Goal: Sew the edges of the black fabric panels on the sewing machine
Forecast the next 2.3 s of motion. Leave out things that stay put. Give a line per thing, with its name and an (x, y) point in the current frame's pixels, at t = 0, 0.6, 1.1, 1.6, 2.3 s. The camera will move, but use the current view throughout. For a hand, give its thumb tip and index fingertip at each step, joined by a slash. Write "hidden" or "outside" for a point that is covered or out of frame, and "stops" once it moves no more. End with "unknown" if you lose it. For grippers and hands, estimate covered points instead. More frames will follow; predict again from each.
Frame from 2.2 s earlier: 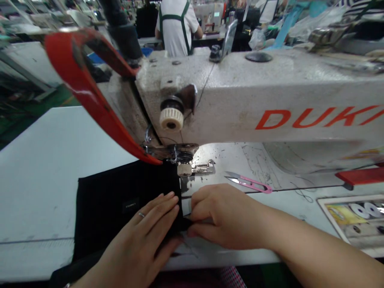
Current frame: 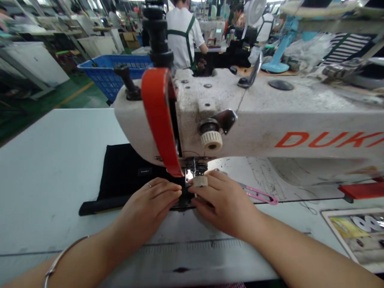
black fabric panel with zipper: (133, 178) (132, 166) (128, 164) stops
left hand: (177, 198)/(182, 193) (178, 179)/(182, 180) (177, 175)/(182, 178) stops
right hand: (195, 197)/(191, 197) (193, 189)/(184, 186) (194, 191)/(185, 183) stops

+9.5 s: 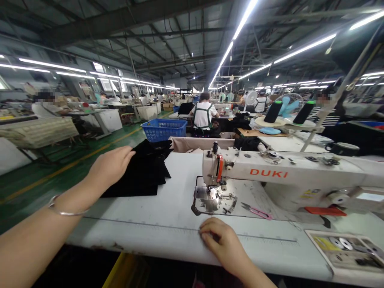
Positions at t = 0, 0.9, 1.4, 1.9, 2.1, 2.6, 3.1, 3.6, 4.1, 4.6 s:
black fabric panel with zipper: (139, 166) (159, 220) (181, 281) (194, 273) (193, 271) (161, 286) (175, 210) (182, 214) (182, 211) (182, 209)
right hand: (204, 233)/(200, 237) (191, 238)/(193, 229) (203, 276)/(204, 265) (215, 274)/(219, 279) (215, 275)/(220, 283) outside (206, 208)/(206, 210) (213, 213)/(212, 216) stops

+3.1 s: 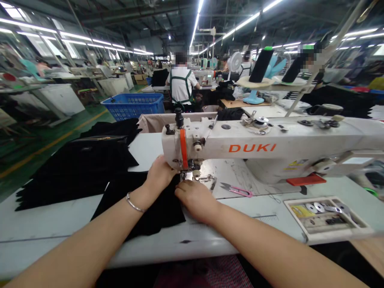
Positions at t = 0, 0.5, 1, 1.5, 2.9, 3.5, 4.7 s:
black fabric panel with zipper: (141, 205) (148, 210) (147, 206) (147, 204) (147, 198) (147, 207) (147, 198)
left hand: (182, 169)/(180, 165) (180, 189)/(185, 182) (180, 189)/(185, 182) (180, 188)/(185, 182) (168, 235)/(176, 211) (168, 213)/(178, 202) (165, 212)/(187, 204)
right hand: (181, 195)/(180, 198) (187, 201)/(187, 204) (187, 201)/(186, 205) (186, 201)/(187, 207) (191, 214)/(182, 208) (196, 183)/(199, 182) (190, 232)/(190, 232)

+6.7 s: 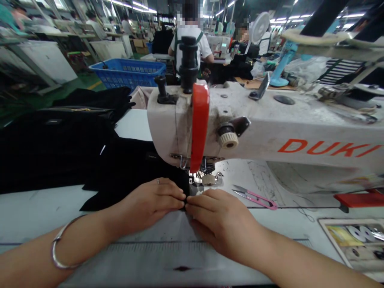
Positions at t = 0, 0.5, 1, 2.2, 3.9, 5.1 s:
black fabric panel with zipper: (135, 172) (134, 156) (132, 151) (140, 245) (137, 259) (136, 257)
left hand: (176, 205)/(186, 209) (180, 180)/(185, 182) (178, 173)/(184, 172) (160, 208)/(174, 206) outside outside
right hand: (192, 218)/(184, 215) (193, 205)/(186, 193) (193, 201)/(185, 191) (183, 217)/(177, 207) outside outside

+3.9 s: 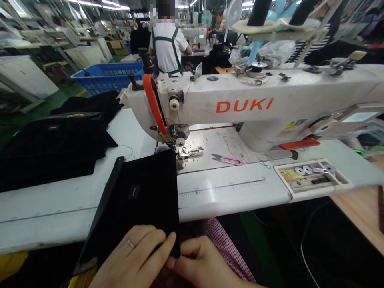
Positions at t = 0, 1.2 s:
left hand: (161, 259)/(176, 239) (157, 258)/(171, 250)
right hand: (165, 264)/(167, 278) (184, 255)/(181, 257)

